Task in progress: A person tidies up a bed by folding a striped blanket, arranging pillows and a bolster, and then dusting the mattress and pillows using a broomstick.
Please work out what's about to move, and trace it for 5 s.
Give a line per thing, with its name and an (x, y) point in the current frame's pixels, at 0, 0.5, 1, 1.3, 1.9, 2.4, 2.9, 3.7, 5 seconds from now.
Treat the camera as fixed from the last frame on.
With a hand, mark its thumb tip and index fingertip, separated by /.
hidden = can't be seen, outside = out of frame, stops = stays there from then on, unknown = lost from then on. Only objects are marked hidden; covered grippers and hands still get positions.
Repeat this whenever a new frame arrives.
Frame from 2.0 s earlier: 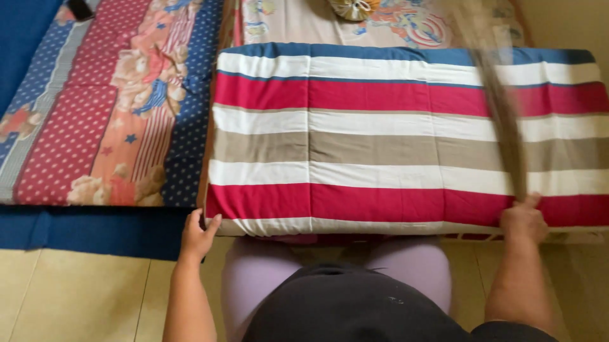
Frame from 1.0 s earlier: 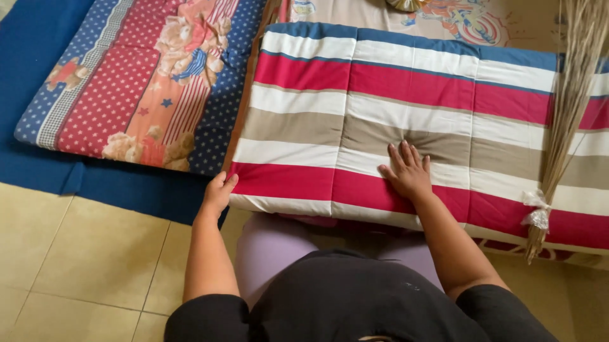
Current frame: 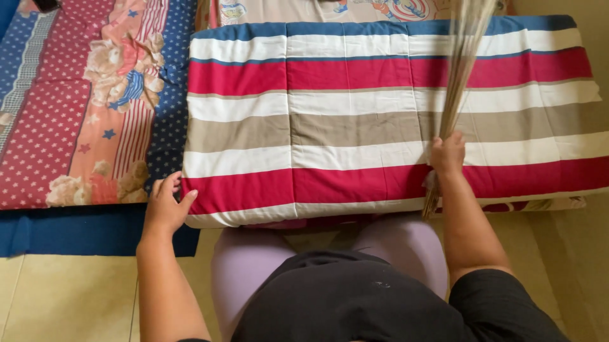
stick broom: (458, 81) (236, 201) (247, 203) (365, 121) (467, 112) (484, 89) (494, 87) stops
right hand: (434, 139)/(450, 136) (322, 208)/(323, 198) (335, 216)/(337, 205) (419, 192)/(431, 196) (497, 196)/(498, 206) (491, 140)/(521, 122) (404, 153)/(413, 135) (314, 194)/(311, 166) (327, 146)/(330, 122)

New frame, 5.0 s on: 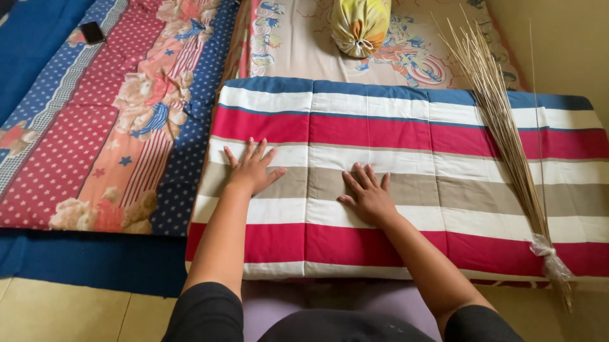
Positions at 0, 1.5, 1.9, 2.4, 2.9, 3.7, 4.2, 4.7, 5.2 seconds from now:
stick broom: (512, 152) (512, 152) (496, 138) (449, 136) (590, 192) (392, 141) (342, 125) (280, 153) (273, 229)
left hand: (287, 167)/(275, 150) (272, 212)/(261, 183) (254, 201)/(238, 177) (270, 196)/(255, 173) (266, 197)/(248, 173) (222, 220)/(205, 202) (196, 252)/(185, 255) (191, 266)/(180, 276) (177, 254)/(171, 262)
right hand: (339, 197)/(343, 173) (376, 149)/(385, 134) (498, 209)/(525, 192) (469, 220)/(477, 199) (562, 276)/(579, 269) (416, 225)/(420, 204) (374, 199)/(379, 181) (344, 211)/(339, 193) (347, 239)/(336, 224)

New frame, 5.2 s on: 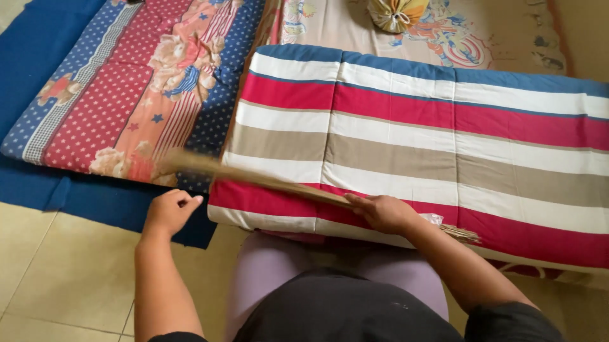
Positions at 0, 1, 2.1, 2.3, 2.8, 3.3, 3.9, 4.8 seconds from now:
stick broom: (290, 188) (518, 174) (595, 176) (522, 138) (480, 147) (473, 141) (333, 186) (369, 113)
left hand: (201, 201)/(195, 208) (269, 171)/(257, 149) (255, 175)/(242, 155) (253, 175)/(241, 155) (251, 216)/(246, 181) (269, 201)/(262, 176) (258, 198)/(244, 174) (278, 203)/(267, 173)
right hand: (361, 206)/(352, 190) (538, 251)/(541, 236) (559, 244)/(578, 236) (528, 206)/(545, 190) (413, 215)/(423, 195) (491, 212)/(510, 199) (410, 223)/(403, 201) (396, 194)/(401, 177)

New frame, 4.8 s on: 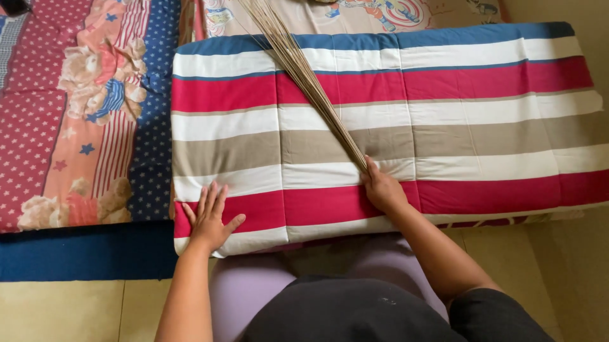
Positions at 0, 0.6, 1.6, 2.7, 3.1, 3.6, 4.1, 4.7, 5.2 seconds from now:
stick broom: (319, 100) (316, 95) (252, 167) (588, 122) (471, 82) (502, 55) (320, 67) outside outside
left hand: (245, 216)/(226, 186) (251, 220)/(231, 191) (299, 206)/(304, 208) (383, 132)/(378, 133) (308, 130)/(317, 129) (2, 128)/(74, 125) outside outside outside
right hand: (364, 177)/(365, 159) (362, 184)/(364, 167) (368, 321)/(341, 257) (567, 227)/(561, 205) (551, 225)/(535, 181) (450, 184)/(466, 172) (295, 151)/(325, 144) (220, 26)/(227, 39) outside

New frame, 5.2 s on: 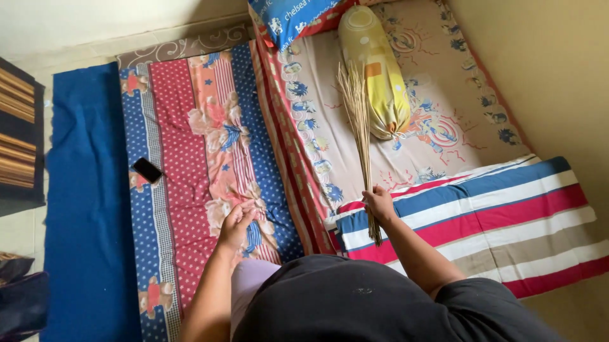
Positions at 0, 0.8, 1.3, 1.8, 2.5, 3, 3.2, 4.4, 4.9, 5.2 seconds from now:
stick broom: (362, 143) (351, 84) (341, 59) (332, 15) (334, 19) (343, 7) (345, 19) (393, 268) (403, 228) (417, 228)
blue Chelsea FC pillow: (297, 13) (297, 13) (297, 13) (297, 13) (297, 13) (311, 6) (313, 12) (369, 188) (376, 214) (375, 215)
left hand: (254, 208)/(252, 198) (198, 93)/(202, 91) (209, 54)/(212, 57) (226, 32)/(224, 37) (255, 8)/(254, 11) outside outside (369, 142)/(377, 139) (353, 184)/(361, 172) (359, 198)/(372, 182)
right hand: (364, 192)/(365, 193) (327, 136)/(334, 139) (318, 113)/(321, 118) (315, 64)/(320, 71) (299, 56)/(304, 66) (300, 35)/(309, 42) (304, 40)/(309, 49) (345, 201)/(342, 207) (352, 228)/(347, 232) (373, 230)/(367, 236)

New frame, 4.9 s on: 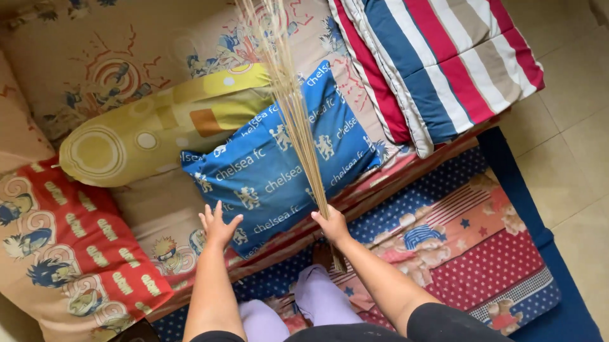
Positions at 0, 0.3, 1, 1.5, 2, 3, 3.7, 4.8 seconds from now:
stick broom: (300, 133) (292, 106) (287, 68) (287, 53) (286, 50) (291, 53) (340, 103) (271, 262)
blue Chelsea FC pillow: (281, 166) (282, 161) (283, 152) (281, 148) (284, 146) (285, 146) (278, 164) (294, 208)
left hand: (241, 216)/(220, 202) (261, 196)/(232, 176) (263, 173)/(229, 155) (264, 171)/(229, 154) (265, 174)/(230, 155) (266, 174)/(231, 158) (243, 207)/(228, 196) (276, 263)/(260, 250)
right hand: (311, 211)/(319, 216) (304, 168)/(314, 173) (299, 139)/(303, 141) (301, 137)/(304, 139) (300, 137)/(303, 141) (302, 141)/(307, 145) (342, 165)/(349, 160) (320, 262)/(320, 256)

